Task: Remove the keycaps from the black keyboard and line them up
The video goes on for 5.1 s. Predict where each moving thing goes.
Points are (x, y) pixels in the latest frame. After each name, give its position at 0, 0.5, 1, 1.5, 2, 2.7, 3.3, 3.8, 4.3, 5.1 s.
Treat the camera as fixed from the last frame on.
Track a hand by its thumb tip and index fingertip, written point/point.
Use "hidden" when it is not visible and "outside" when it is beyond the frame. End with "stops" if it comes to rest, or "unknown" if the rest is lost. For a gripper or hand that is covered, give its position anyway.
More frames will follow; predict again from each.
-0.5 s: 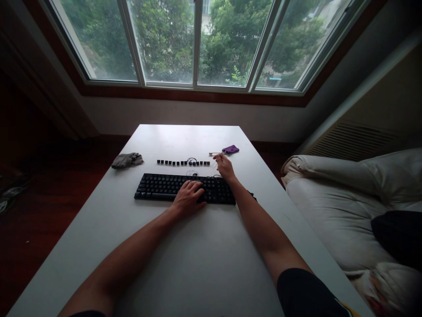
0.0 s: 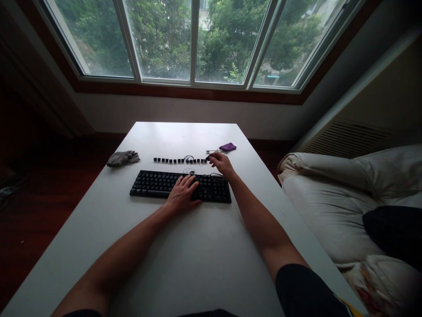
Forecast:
wire keycap puller with black handle: (210, 157) (206, 163) (203, 165) (205, 168) (204, 168) (206, 167) (204, 167) (203, 168) (206, 164) (200, 166)
left hand: (201, 201)/(200, 183) (201, 201)/(199, 181) (202, 202)/(199, 182) (201, 202)/(199, 182) (201, 202)/(199, 182) (201, 202)/(199, 182) (200, 201)/(199, 182) (201, 202)/(199, 181) (201, 198)/(198, 180) (193, 182)/(193, 180)
right hand: (209, 157)/(210, 158) (206, 160)/(206, 162) (203, 162)/(201, 164) (205, 172)/(202, 172) (206, 176)/(203, 174) (203, 170)/(203, 170) (203, 170)/(202, 171) (202, 171)/(201, 172) (204, 164)/(204, 167) (195, 172)/(195, 172)

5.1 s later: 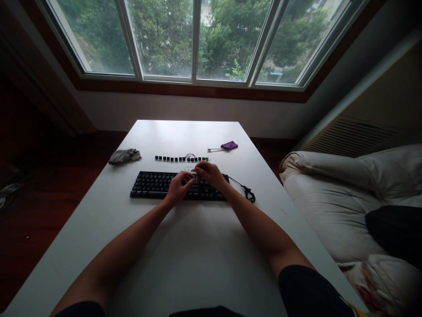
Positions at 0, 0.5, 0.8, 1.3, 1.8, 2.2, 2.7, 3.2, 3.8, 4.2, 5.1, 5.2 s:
wire keycap puller with black handle: (201, 165) (201, 165) (201, 164) (201, 164) (203, 164) (203, 164) (202, 164) (197, 165) (196, 169) (212, 157) (213, 154) (213, 154)
black keycap: (194, 174) (194, 174) (193, 173) (193, 174) (192, 174) (192, 174) (188, 174) (191, 174) (192, 175) (209, 161) stops
left hand: (194, 180)/(194, 178) (193, 177)/(194, 179) (193, 178)/(195, 177) (191, 176)/(194, 177) (190, 177)/(194, 174) (190, 176)/(193, 175) (188, 174)/(189, 171) (192, 177)/(190, 174) (192, 178)/(191, 170) (198, 190)/(201, 184) (202, 199)/(206, 189) (202, 199)/(205, 189)
right hand: (196, 170)/(196, 170) (196, 170)/(196, 170) (196, 168)/(197, 169) (196, 169)/(196, 170) (196, 170)/(196, 170) (198, 169)/(197, 170) (198, 168)/(200, 172) (195, 173)/(195, 173) (193, 177)/(194, 176) (207, 162)/(209, 162) (211, 159)/(212, 159) (210, 158)/(213, 159)

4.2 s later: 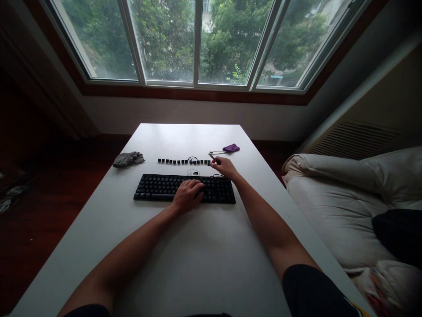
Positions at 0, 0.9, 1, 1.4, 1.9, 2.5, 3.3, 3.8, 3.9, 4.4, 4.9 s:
wire keycap puller with black handle: (214, 159) (216, 156) (216, 156) (216, 157) (216, 160) (215, 165) (214, 170) (214, 171) (213, 170) (215, 168) (217, 168)
left hand: (202, 193)/(205, 186) (205, 202)/(209, 192) stops

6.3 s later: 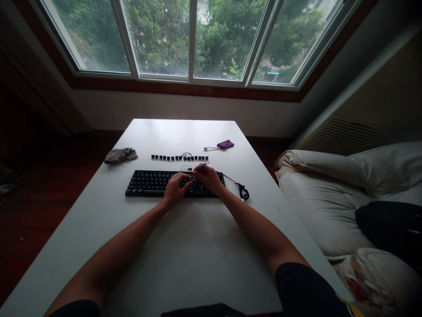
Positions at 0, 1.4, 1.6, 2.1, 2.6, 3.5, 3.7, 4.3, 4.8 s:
wire keycap puller with black handle: (200, 167) (203, 167) (199, 164) (195, 167) (215, 153) (215, 151) (215, 153) (216, 163) (224, 163)
black keycap: (193, 178) (186, 176) (187, 176) (189, 175) (212, 158) stops
left hand: (191, 182)/(190, 179) (186, 178)/(188, 173) (187, 179)/(187, 174) (189, 181)/(189, 175) (194, 191)/(198, 184) (196, 192)/(199, 186) (198, 196)/(201, 188) (198, 195)/(201, 188) (180, 176)/(180, 171)
right hand: (193, 173)/(195, 172) (200, 166)/(200, 169) (196, 169)/(195, 171) (191, 176)/(192, 176) (213, 158)/(214, 158) (213, 153)/(214, 153) (214, 153)/(211, 154) (214, 159)/(213, 160) (225, 157)/(223, 159)

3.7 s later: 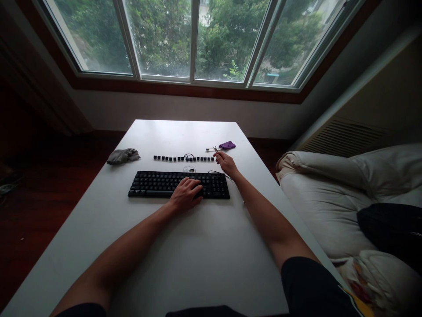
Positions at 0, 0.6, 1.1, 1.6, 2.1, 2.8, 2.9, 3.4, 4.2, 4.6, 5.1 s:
black keyboard: (179, 185) (179, 185) (179, 185) (181, 186) (203, 188) (210, 190) stops
wire keycap puller with black handle: (218, 154) (219, 165) (227, 164) (224, 163) (191, 163) (165, 163) (165, 163) (168, 164) (167, 170) stops
left hand: (202, 197)/(205, 189) (202, 196)/(205, 190) (184, 177)/(183, 173) (138, 178)/(135, 179) (161, 180)/(158, 183) (167, 180)/(165, 176) (167, 180)/(165, 173) (167, 180)/(163, 170) (167, 181)/(166, 174) stops
right hand: (217, 155)/(214, 156) (218, 161)/(216, 161) (228, 159)/(226, 161) (226, 159)/(224, 160) (190, 163)/(191, 162) (163, 164)/(165, 164) (162, 165)/(165, 165) (165, 163)/(167, 164) (167, 174)/(165, 173) (168, 172)/(167, 171) (169, 170)/(169, 169)

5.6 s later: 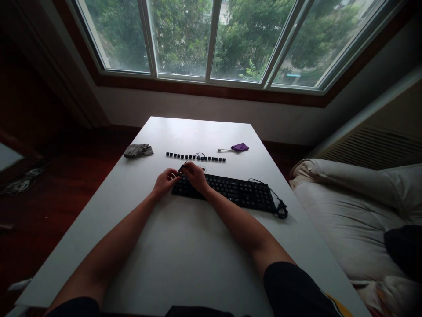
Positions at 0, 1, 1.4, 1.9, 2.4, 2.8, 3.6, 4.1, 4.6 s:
wire keycap puller with black handle: (183, 167) (188, 165) (190, 164) (190, 164) (190, 164) (190, 163) (191, 163) (186, 162) (186, 162)
black keycap: (178, 173) (179, 171) (166, 164) (161, 155) stops
left hand: (180, 177)/(178, 175) (177, 176)/(180, 171) (167, 164)/(166, 162) (162, 157)/(161, 155) (162, 157)/(161, 154) (161, 157)/(159, 154) (162, 158)/(161, 153) (174, 171)/(176, 170) (177, 173)/(179, 171)
right hand: (182, 170)/(182, 169) (188, 164)/(189, 166) (189, 164)/(191, 166) (189, 164)/(190, 166) (189, 165)/(190, 166) (189, 163)/(190, 163) (192, 163)/(191, 161) (187, 163)/(185, 160) (186, 163)/(185, 162)

